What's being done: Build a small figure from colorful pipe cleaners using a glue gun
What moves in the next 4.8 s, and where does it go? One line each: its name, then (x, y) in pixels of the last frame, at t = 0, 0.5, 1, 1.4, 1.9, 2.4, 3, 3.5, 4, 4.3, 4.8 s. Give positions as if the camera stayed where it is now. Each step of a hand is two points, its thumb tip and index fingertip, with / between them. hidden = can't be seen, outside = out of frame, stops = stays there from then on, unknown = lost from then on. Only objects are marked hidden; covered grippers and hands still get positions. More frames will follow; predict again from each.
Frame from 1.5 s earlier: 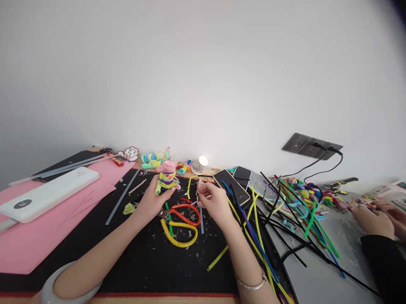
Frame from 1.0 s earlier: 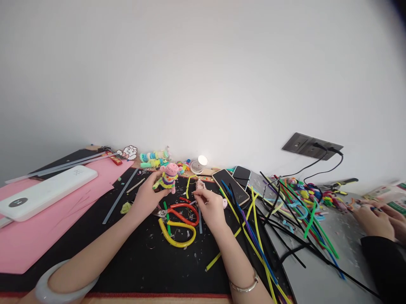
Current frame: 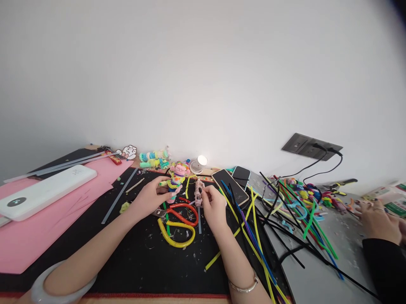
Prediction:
scissors with red and yellow handles: (176, 222) (176, 222) (176, 222) (176, 222) (176, 222) (171, 221) (191, 205) (192, 201) (184, 209) stops
tiny pipe cleaner snippet: hidden hidden hidden (188, 197) (185, 194) (166, 177) (130, 160) (167, 176) (164, 175) (165, 175) (168, 178)
left hand: (176, 193)/(172, 181) (170, 195)/(168, 180) (172, 189)/(169, 171) (182, 198)/(187, 201) (180, 195)/(185, 199) (162, 179)/(167, 181) (130, 162)/(132, 165) (167, 177)/(168, 182) (168, 177)/(166, 184) (169, 178)/(166, 186) (169, 179)/(165, 188)
right hand: (204, 191)/(201, 197) (211, 189)/(211, 199) (202, 192)/(199, 198) (192, 199)/(190, 205) (204, 193)/(200, 190) (182, 222)/(181, 213) (197, 212)/(200, 211) (183, 210)/(188, 200) (180, 215)/(191, 213) (180, 215)/(191, 215) (181, 215)/(196, 217)

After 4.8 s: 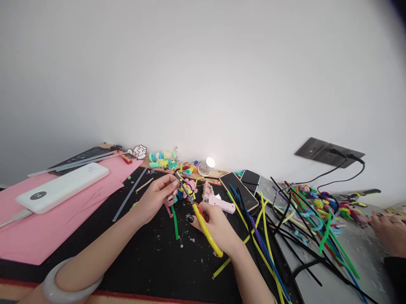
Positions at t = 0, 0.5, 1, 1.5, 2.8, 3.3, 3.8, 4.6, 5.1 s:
left hand: (179, 181)/(174, 190) (179, 181)/(172, 190) (174, 176)/(178, 182) (180, 182)/(179, 187) (181, 184)/(178, 191) (181, 185)/(180, 189) stops
right hand: (189, 218)/(205, 221) (189, 217)/(204, 223) (196, 209)/(203, 226) (198, 213)/(201, 229) unknown

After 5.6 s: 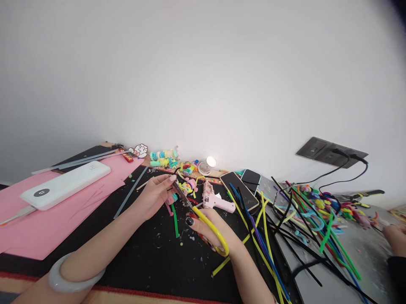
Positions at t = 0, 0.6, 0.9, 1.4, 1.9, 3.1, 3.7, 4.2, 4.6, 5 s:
multicolored pipe cleaner figure with pink head: (187, 187) (187, 187) (187, 187) (187, 187) (187, 187) (187, 187) (187, 187) (184, 188) (187, 189) (191, 179)
scissors with red and yellow handles: (198, 214) (191, 221) (177, 226) stops
tiny pipe cleaner snippet: (176, 177) (163, 168) (154, 162) (192, 193) (193, 198) (204, 194) (204, 195) (203, 195) (206, 193) (210, 192)
left hand: (176, 176)/(175, 182) (164, 167)/(163, 168) (156, 164)/(155, 163) (189, 192)/(189, 198) (194, 198)/(188, 207) (171, 186)/(173, 192) (171, 182)/(170, 185) (180, 193)/(175, 189) (180, 194)/(178, 190) (181, 186)/(182, 179)
right hand: (186, 221)/(203, 229) (183, 228)/(202, 230) (178, 237)/(184, 228) (205, 202)/(197, 196) (198, 201)/(193, 200) (208, 197)/(204, 198) (207, 197)/(204, 199) (207, 197)/(204, 199) (209, 196)/(207, 197) (212, 193)/(210, 194)

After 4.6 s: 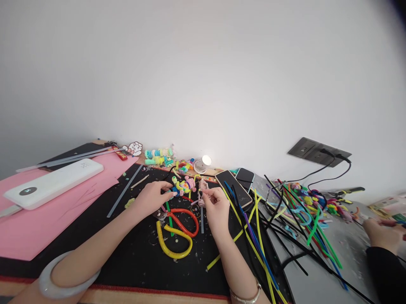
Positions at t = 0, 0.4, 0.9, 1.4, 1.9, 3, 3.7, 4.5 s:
multicolored pipe cleaner figure with pink head: (183, 187) (186, 176) (190, 180) stops
left hand: (175, 192)/(174, 188) (177, 183)/(177, 177) (178, 185)/(180, 178) stops
right hand: (205, 193)/(202, 194) (207, 191)/(205, 192) (212, 190)/(209, 191) (211, 190)/(209, 192) (209, 189)/(208, 192) (208, 189)/(203, 184) (209, 188)/(202, 189) (209, 188)/(203, 189)

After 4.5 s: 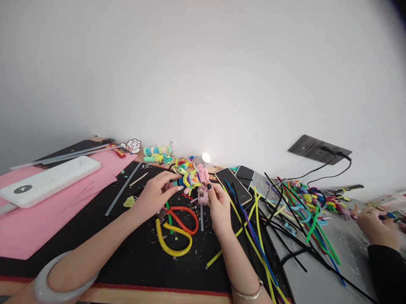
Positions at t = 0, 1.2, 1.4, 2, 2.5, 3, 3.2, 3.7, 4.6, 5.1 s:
multicolored pipe cleaner figure with pink head: (192, 178) (192, 179) (192, 180) (181, 166) (144, 150) (152, 151) (158, 154) (187, 185) (189, 198) (190, 199)
left hand: (179, 185)/(181, 178) (180, 185)/(182, 179) (181, 185)/(182, 179) (172, 176)/(171, 166) (150, 161)/(151, 157) (157, 162)/(154, 158) (163, 164)/(161, 160) (185, 197)/(183, 193) (184, 207)/(188, 199) (182, 209)/(188, 196)
right hand: (209, 185)/(203, 187) (209, 186)/(203, 185) (210, 185)/(203, 186) (215, 185)/(208, 182) (171, 195)/(165, 195) (166, 191)/(160, 194) (176, 192)/(170, 192) (221, 180)/(217, 179) (204, 186)/(197, 188) (204, 185)/(200, 185)

